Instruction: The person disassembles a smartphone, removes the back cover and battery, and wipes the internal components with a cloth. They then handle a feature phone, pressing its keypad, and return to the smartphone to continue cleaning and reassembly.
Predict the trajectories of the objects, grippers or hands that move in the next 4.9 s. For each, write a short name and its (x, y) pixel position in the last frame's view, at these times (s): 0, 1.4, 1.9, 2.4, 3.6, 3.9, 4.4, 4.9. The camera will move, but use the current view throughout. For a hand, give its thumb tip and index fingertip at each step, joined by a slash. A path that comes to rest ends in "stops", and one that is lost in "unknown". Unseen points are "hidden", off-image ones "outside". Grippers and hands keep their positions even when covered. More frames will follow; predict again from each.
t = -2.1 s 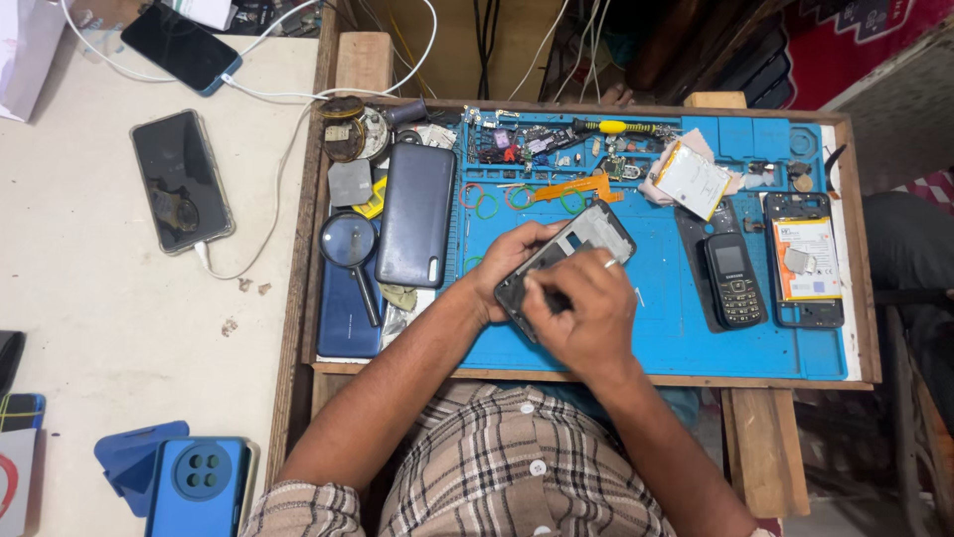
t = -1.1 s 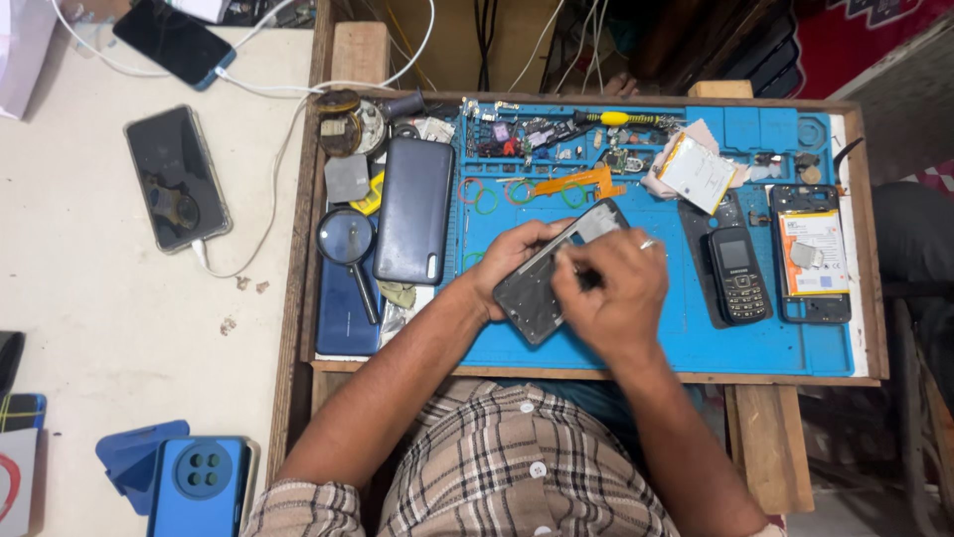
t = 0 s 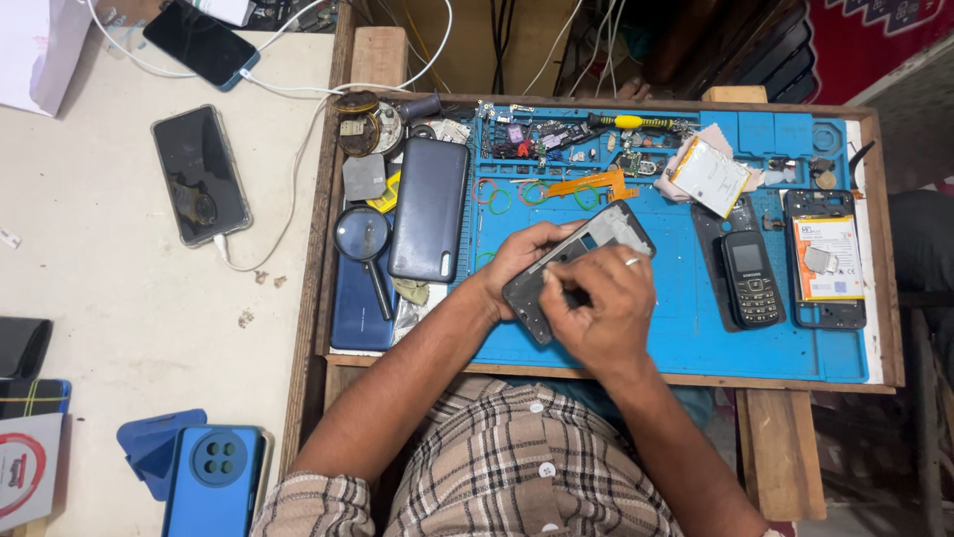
grey and black smartphone chassis: (577, 265) (572, 282) (588, 253) (566, 242) (586, 242) (572, 259) (543, 252) (557, 268)
left hand: (564, 230)/(600, 231) (567, 234)/(615, 244) (574, 211)/(609, 239) (558, 203)/(595, 238) (587, 201)/(619, 236) (557, 199)/(608, 209) (477, 181)/(583, 174) (501, 196)/(566, 197)
right hand: (547, 276)/(556, 271) (625, 232)/(633, 234) (568, 230)/(567, 218) (161, 283)/(150, 275) (140, 205)/(114, 178) (506, 227)/(511, 221) (632, 237)/(637, 238) (551, 215)/(557, 205)

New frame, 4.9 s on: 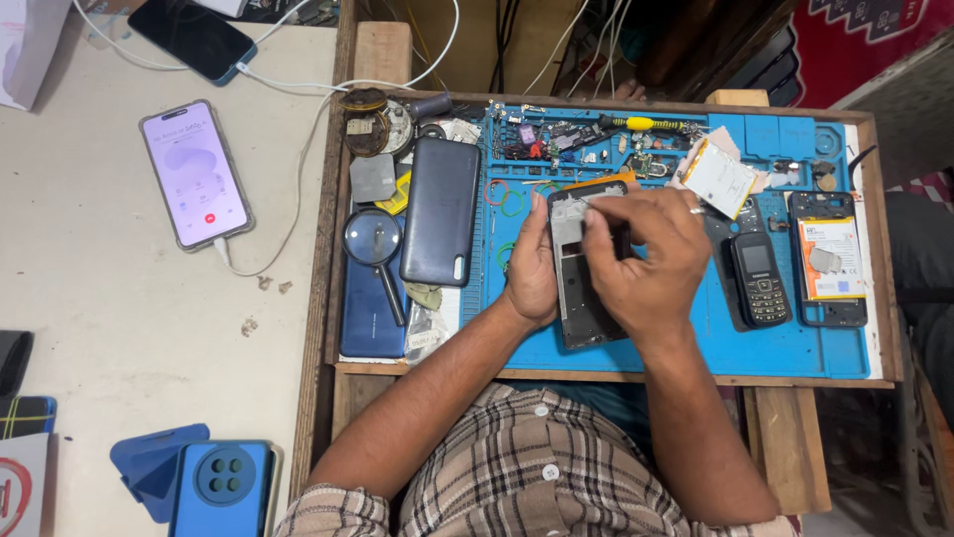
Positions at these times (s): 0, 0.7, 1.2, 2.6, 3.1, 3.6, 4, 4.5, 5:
left hand: (534, 194)/(600, 195) (542, 200)/(587, 208) (543, 201)/(597, 204) (535, 201)/(598, 193) (547, 196)/(614, 204) (554, 201)/(612, 209) (556, 203)/(611, 212) (510, 186)/(619, 189) (472, 195)/(585, 173)
right hand: (594, 213)/(602, 203) (572, 211)/(584, 204) (573, 213)/(585, 209) (618, 194)/(630, 197) (574, 217)/(583, 213) (580, 209)/(591, 206) (584, 211)/(592, 210) (674, 225)/(677, 224) (670, 261)/(673, 260)

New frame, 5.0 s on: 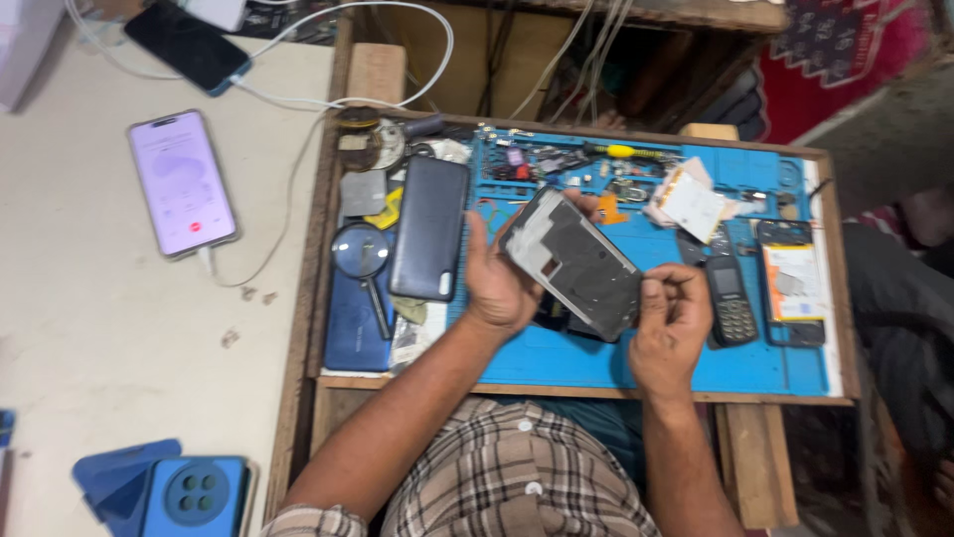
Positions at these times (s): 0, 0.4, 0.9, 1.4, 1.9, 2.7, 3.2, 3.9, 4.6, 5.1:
grey and black smartphone chassis: (575, 264) (604, 320) (594, 296) (596, 275) (601, 275) (603, 278) (601, 280) (601, 293) (599, 292) (596, 275)
left hand: (462, 207)/(570, 189) (587, 237)/(634, 290) (585, 245)/(637, 284) (588, 236)/(617, 268) (592, 241)/(625, 281) (582, 241)/(614, 272) (584, 240)/(619, 275) (586, 244)/(636, 265) (587, 245)/(630, 279) (581, 236)/(628, 270)
right hand: (650, 275)/(654, 273) (681, 268)/(684, 263) (657, 260)/(661, 260) (534, 308)/(536, 296) (537, 315)/(541, 301) (571, 281)/(580, 271) (582, 278)/(591, 265) (644, 242)/(653, 242) (646, 243)/(653, 240) (522, 331)/(531, 321)

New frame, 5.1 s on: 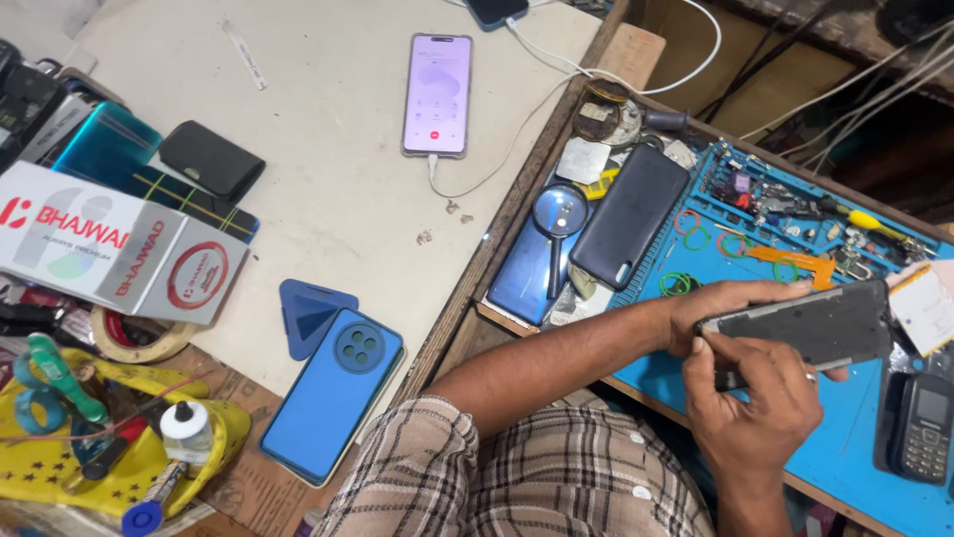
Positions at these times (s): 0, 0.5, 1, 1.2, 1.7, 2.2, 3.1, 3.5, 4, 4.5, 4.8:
grey and black smartphone chassis: (797, 331) (794, 323) (802, 337) (805, 337) (807, 342) (800, 352) (802, 352) (811, 337) (795, 336) (795, 321) (798, 323)
left hand: (800, 284)/(840, 342) (786, 268)/(825, 317) (802, 274)/(838, 335) (802, 280)/(840, 330) (810, 288)/(838, 343) (813, 295)/(845, 357) (816, 296)/(865, 341) (785, 247)/(879, 312) (777, 245)/(868, 289) (750, 237)/(837, 277) (757, 240)/(835, 276)
right hand: (700, 347)/(715, 342) (798, 363)/(810, 354) (784, 359)/(799, 346) (738, 352)/(755, 340) (727, 357)/(735, 342) (866, 333)/(890, 333) (934, 326)/outside (926, 344)/(942, 340) (900, 325)/(913, 323) (818, 271)/(838, 278) (818, 269)/(834, 273)

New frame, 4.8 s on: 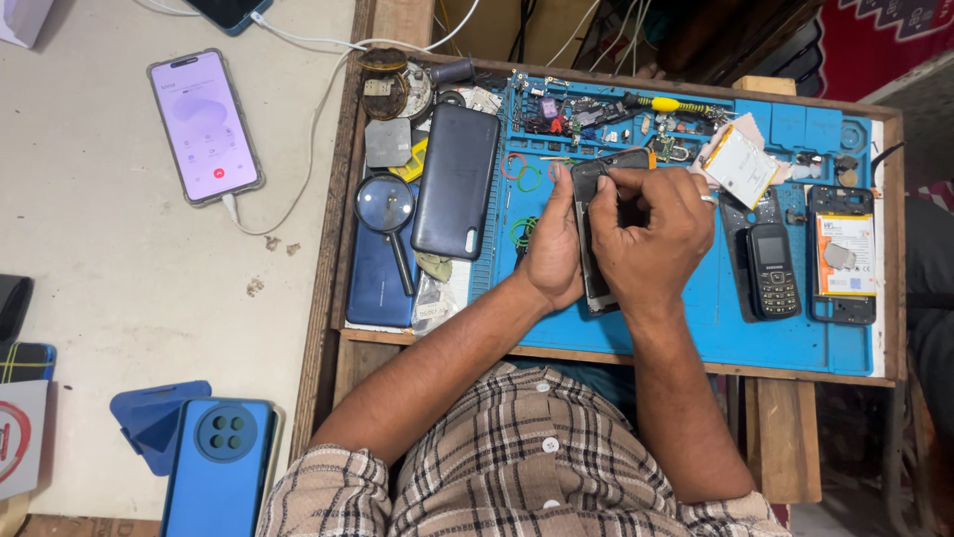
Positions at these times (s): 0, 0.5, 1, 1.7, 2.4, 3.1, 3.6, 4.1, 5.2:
left hand: (555, 169)/(626, 178) (565, 171)/(635, 174) (567, 173)/(627, 181) (544, 169)/(620, 182) (555, 170)/(628, 188) (555, 162)/(644, 180) (558, 165)/(646, 183) (561, 164)/(651, 185) (559, 168)/(644, 181)
right hand: (602, 181)/(613, 180) (598, 190)/(606, 187) (616, 197)/(624, 188) (585, 200)/(596, 187) (579, 209)/(581, 196) (662, 188)/(673, 177) (647, 190)/(657, 180) (651, 190)/(661, 183) (642, 190)/(654, 187)

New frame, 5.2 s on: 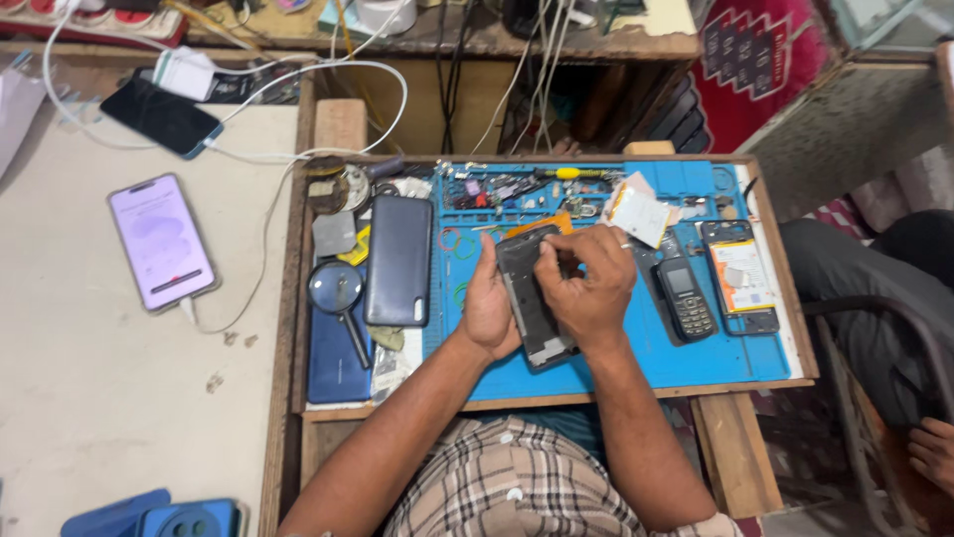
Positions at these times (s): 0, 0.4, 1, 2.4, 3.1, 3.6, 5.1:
grey and black smartphone chassis: (541, 295) (545, 295) (539, 303) (536, 295) (535, 293) (529, 278) (644, 283)
left hand: (481, 236)/(555, 236) (485, 235)/(556, 235) (487, 235)/(557, 237) (488, 233)/(552, 237) (477, 233)/(550, 234) (526, 253)/(543, 230) (577, 332)/(603, 304)
right hand: (546, 244)/(554, 241) (549, 244)/(557, 242) (546, 243)/(557, 243) (539, 243)/(549, 241) (562, 237)/(571, 234) (593, 297)/(593, 290) (746, 294)/(754, 294)

